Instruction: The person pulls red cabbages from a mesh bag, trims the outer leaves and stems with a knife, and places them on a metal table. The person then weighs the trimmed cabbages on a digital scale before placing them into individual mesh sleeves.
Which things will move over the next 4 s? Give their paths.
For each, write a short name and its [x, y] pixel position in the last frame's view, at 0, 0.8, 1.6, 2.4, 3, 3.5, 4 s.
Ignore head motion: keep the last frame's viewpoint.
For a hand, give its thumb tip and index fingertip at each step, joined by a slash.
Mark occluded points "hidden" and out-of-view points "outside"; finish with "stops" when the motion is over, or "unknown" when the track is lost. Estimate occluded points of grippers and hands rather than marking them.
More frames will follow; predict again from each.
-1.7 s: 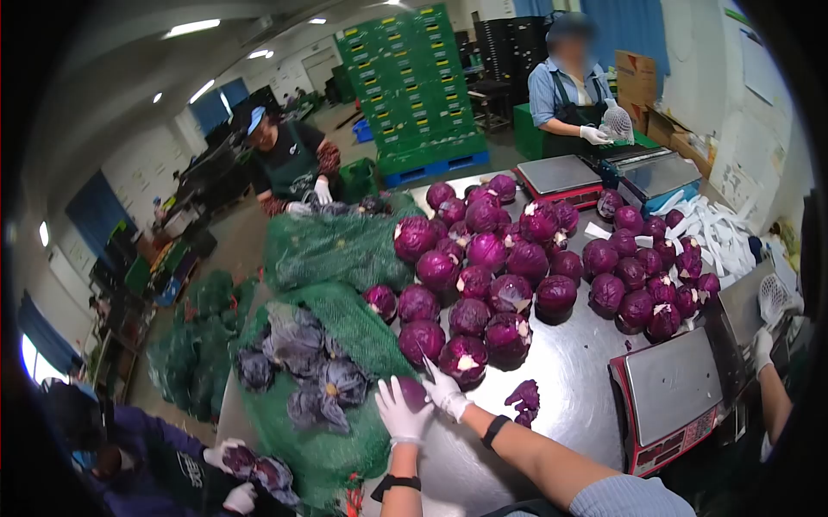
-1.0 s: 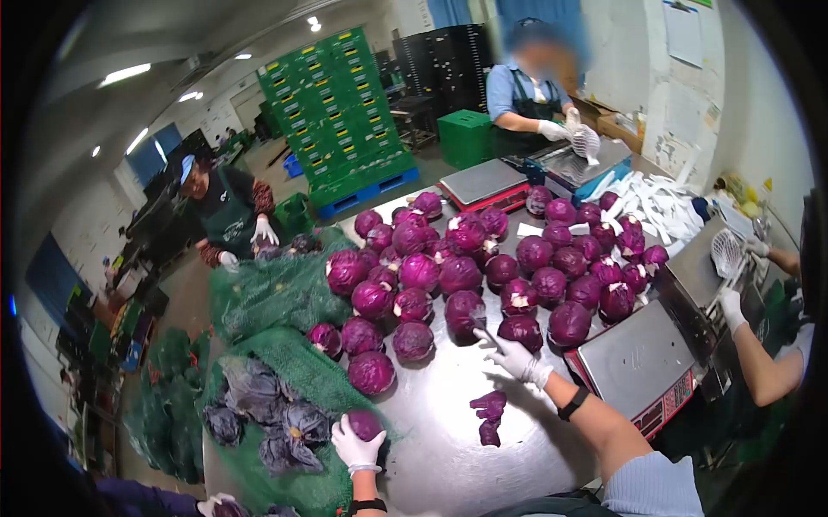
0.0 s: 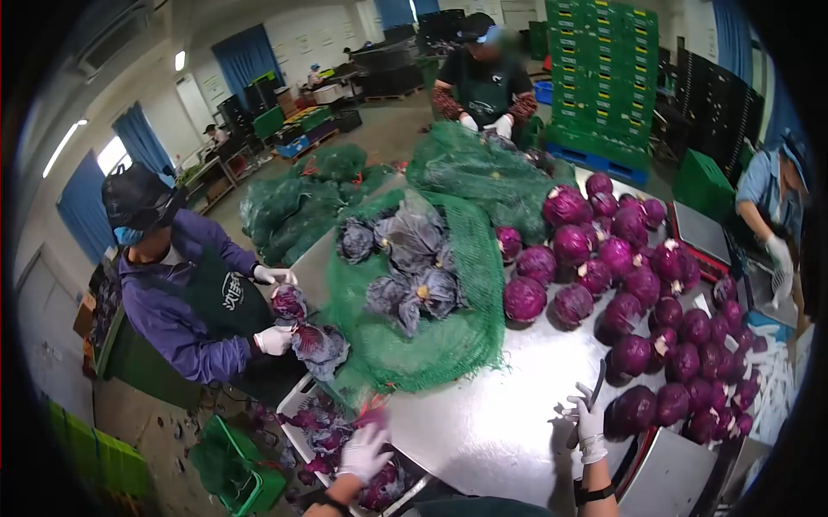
small knife: [598, 385] [460, 325] [513, 390] [546, 417] [458, 448] [507, 413] [488, 465]
red cabbage: [437, 293] [437, 293] [475, 388] [488, 479] [472, 467] stops
dark cupped cabbage leaf: hidden hidden hidden hidden hidden [513, 441] [508, 422]
left hand: [391, 454]/[385, 432] [395, 338]/[387, 321] [452, 408]/[441, 368] [481, 493]/[478, 453] [469, 471]/[467, 444] [471, 478]/[467, 446] [473, 484]/[454, 445]
right hand: [579, 401]/[579, 386] [447, 334]/[460, 309] [498, 400]/[512, 367] [531, 433]/[536, 427] [459, 475]/[474, 435] [515, 434]/[525, 431] [493, 491]/[496, 481]

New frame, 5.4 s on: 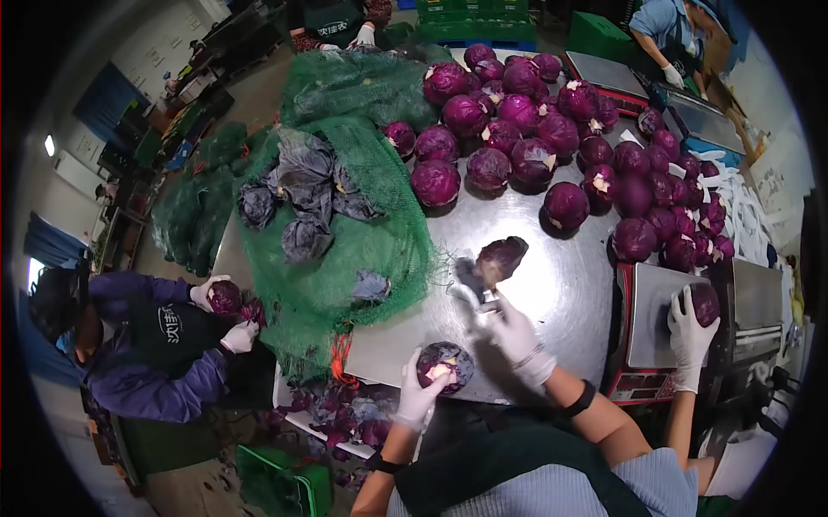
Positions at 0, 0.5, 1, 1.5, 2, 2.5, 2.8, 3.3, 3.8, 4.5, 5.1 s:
small knife: [468, 296] [468, 302] [469, 306] [466, 352] [454, 345] [477, 305] [461, 332] [450, 344] [451, 330] [452, 311] [413, 352]
red cabbage: [444, 368] [448, 366] [445, 372] [447, 369] [444, 370] [435, 360] [439, 354] [432, 364] [434, 360] [428, 364] [434, 370]
left hand: [444, 375]/[423, 350] [459, 374]/[428, 354] [448, 385]/[428, 356] [448, 382]/[423, 356] [448, 389]/[429, 359] [429, 376]/[407, 355] [440, 370]/[418, 355] [441, 377]/[407, 347] [442, 371]/[405, 344] [422, 372]/[399, 357] [448, 388]/[416, 349]
right hand: [486, 319]/[485, 299] [461, 361]/[461, 343] [475, 319]/[479, 321] [477, 365]/[481, 358] [469, 360]/[474, 355] [498, 328]/[492, 314] [476, 343]/[464, 322] [462, 355]/[459, 336] [447, 335]/[448, 331] [460, 335]/[457, 331] [438, 361]/[437, 338]

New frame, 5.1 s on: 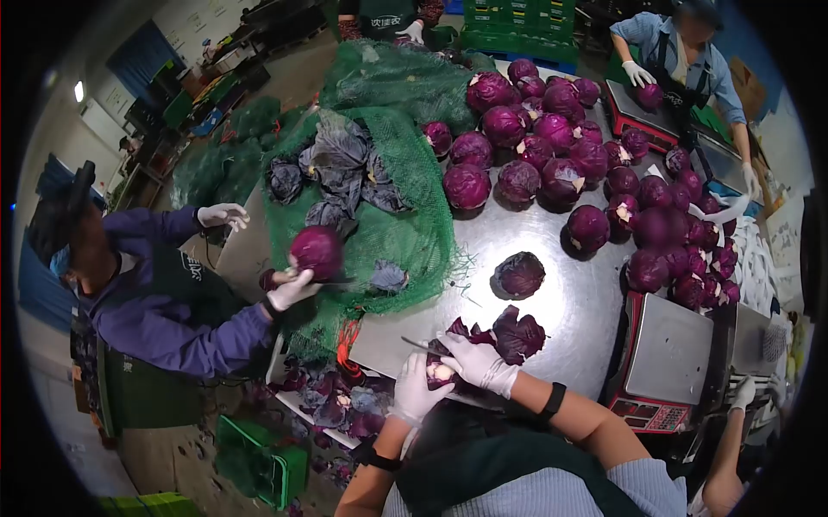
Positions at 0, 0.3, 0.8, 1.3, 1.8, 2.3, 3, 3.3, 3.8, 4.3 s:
small knife: [422, 346] [458, 320] [441, 344] [506, 302] [528, 276] [546, 254] [456, 198] hidden hidden hidden
green mesh bag: [369, 239] [369, 239] [369, 239] [369, 239] [369, 239] [369, 239] [369, 239] [335, 236] [347, 262] [383, 221]
red cabbage: [437, 368] [428, 376] [415, 376] [466, 330] [658, 245] [650, 273] stops
red cabbage: [466, 186] [466, 186] [466, 186] [466, 186] [466, 186] [466, 186] [466, 186] [466, 186] [466, 186] [453, 200]
red cabbage: [316, 252] [316, 252] [316, 252] [316, 252] [316, 252] [316, 252] [316, 252] [316, 252] [316, 252] [553, 221]
purple cabbage leaves: [517, 336] [517, 336] [517, 336] [517, 336] [517, 336] [571, 293] hidden hidden hidden hidden
small grey-blue cabbage leaf: [388, 277] [388, 277] [388, 277] [388, 277] [388, 277] [388, 277] [396, 273] [398, 299] [380, 351] hidden
left hand: [450, 387]/[425, 344] [428, 405]/[409, 357] [421, 380]/[396, 354] [439, 327]/[458, 308] [516, 380]/[520, 339] [352, 387]/[332, 373] [427, 296]/[422, 272] [415, 321]/[421, 323] [368, 351]/[375, 347] [465, 217]/[429, 176]
right hand: [446, 358]/[447, 336] [468, 333]/[476, 327] [452, 361]/[446, 341] [520, 324]/[497, 326] [687, 260]/[665, 255] [545, 277]/[546, 259] [441, 222]/[457, 207] [424, 236]/[425, 233] [445, 378]/[450, 372] [553, 213]/[570, 198]

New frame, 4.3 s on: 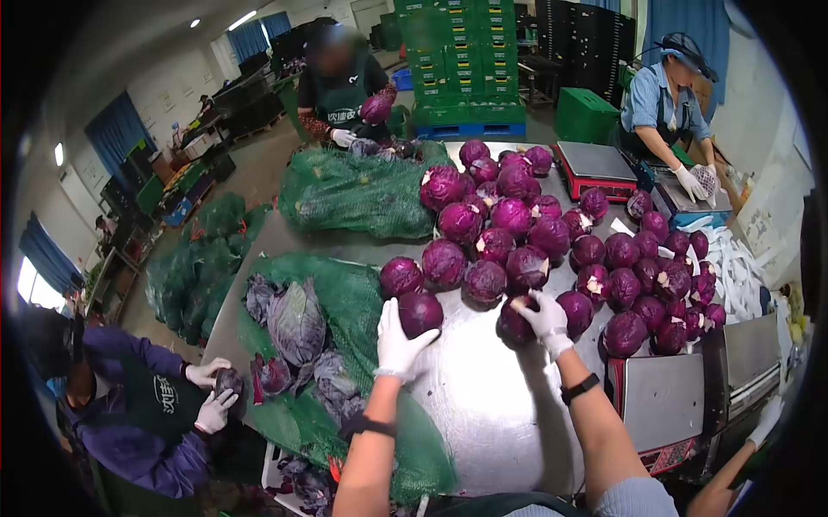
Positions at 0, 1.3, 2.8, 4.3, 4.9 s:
small knife: hidden [648, 276] [583, 376] [416, 394] [427, 439]
red cabbage: [349, 408] [349, 408] [349, 408] [349, 408] [380, 432]
red cabbage: [419, 313] [570, 258] stops
red cabbage: [520, 319] [614, 269] [620, 251] stops
left hand: [431, 336]/[391, 300] [562, 257]/[550, 249] [578, 313]/[571, 300] [321, 414]/[328, 413] [404, 457]/[396, 445]
right hand: [520, 310]/[535, 289] [627, 278]/[639, 276] [616, 335]/[599, 330] [403, 412]/[409, 403] [408, 432]/[409, 430]

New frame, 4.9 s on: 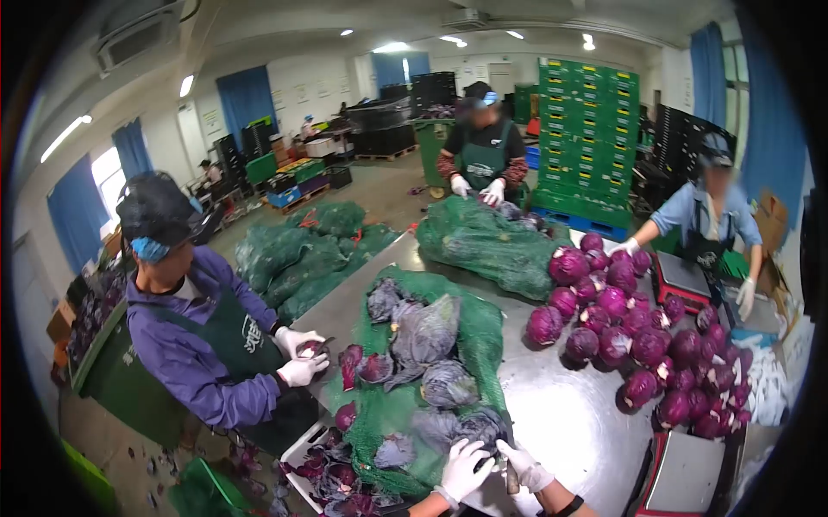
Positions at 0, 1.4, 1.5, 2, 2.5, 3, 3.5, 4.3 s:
small knife: [510, 452] [574, 454] [569, 443] [568, 443] [566, 425] [574, 438] [532, 445] hidden
red cabbage: [480, 433] [553, 455] [556, 457] [541, 464] [551, 462] [549, 465] [522, 459] [502, 488]
left hand: [489, 461]/[486, 449] [562, 480]/[552, 441] [566, 480]/[558, 440] [534, 486]/[524, 448] [552, 481]/[550, 445] [539, 490]/[544, 457] [518, 477]/[515, 448] [507, 509]/[481, 473]
right hand: [500, 441]/[494, 444] [567, 461]/[575, 450] [573, 457]/[578, 455] [572, 451]/[574, 453] [570, 442]/[572, 443] [574, 444]/[578, 445] [528, 465]/[539, 458] [574, 412]/[571, 407]

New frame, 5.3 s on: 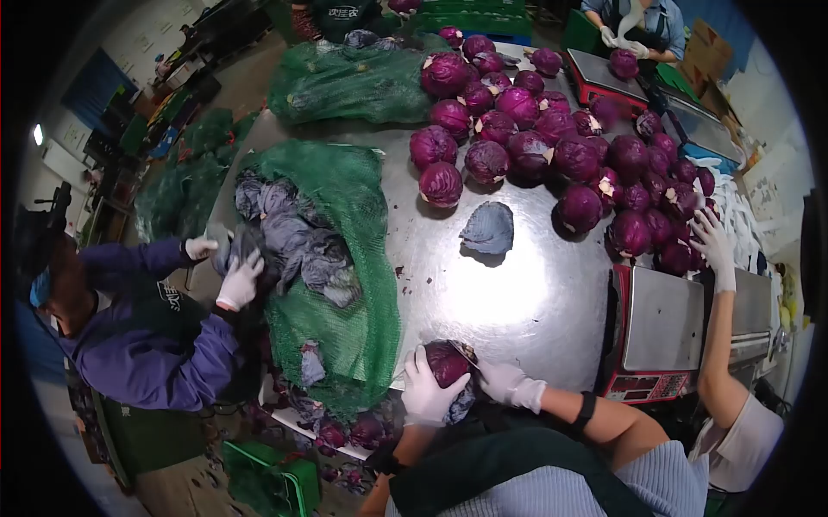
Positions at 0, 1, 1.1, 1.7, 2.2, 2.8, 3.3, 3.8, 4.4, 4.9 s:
small knife: [468, 361] [487, 285] [470, 299] hidden hidden hidden hidden [471, 327] [487, 311] [476, 344]
red cabbage: [444, 364] [428, 381] [427, 389] [450, 367] [458, 370] [459, 369] [475, 375] [427, 366] [422, 362] [448, 396]
cabbage stem with outer leaves: hidden [470, 350] [466, 348] [345, 436] [343, 447] [343, 447] [343, 447] hidden hidden hidden
torn purple cabbage leaf: hidden hidden hidden hidden hidden [485, 334] [512, 378] [471, 370] [529, 327] [536, 329]
left hand: [467, 377]/[420, 346] [433, 400]/[405, 368] [433, 400]/[405, 372] [421, 374]/[429, 359] [460, 368]/[440, 359] [458, 373]/[438, 353] [474, 392]/[467, 354] [418, 372]/[415, 357] [383, 388]/[396, 334] [439, 411]/[440, 355]
right hand: [478, 375]/[479, 368] [478, 321]/[486, 312] [471, 335]/[479, 317] [419, 381]/[413, 362] [478, 356]/[479, 343] [489, 366]/[492, 359] [512, 342]/[521, 320] [471, 370]/[465, 366] [500, 344]/[484, 342] [477, 388]/[472, 360]

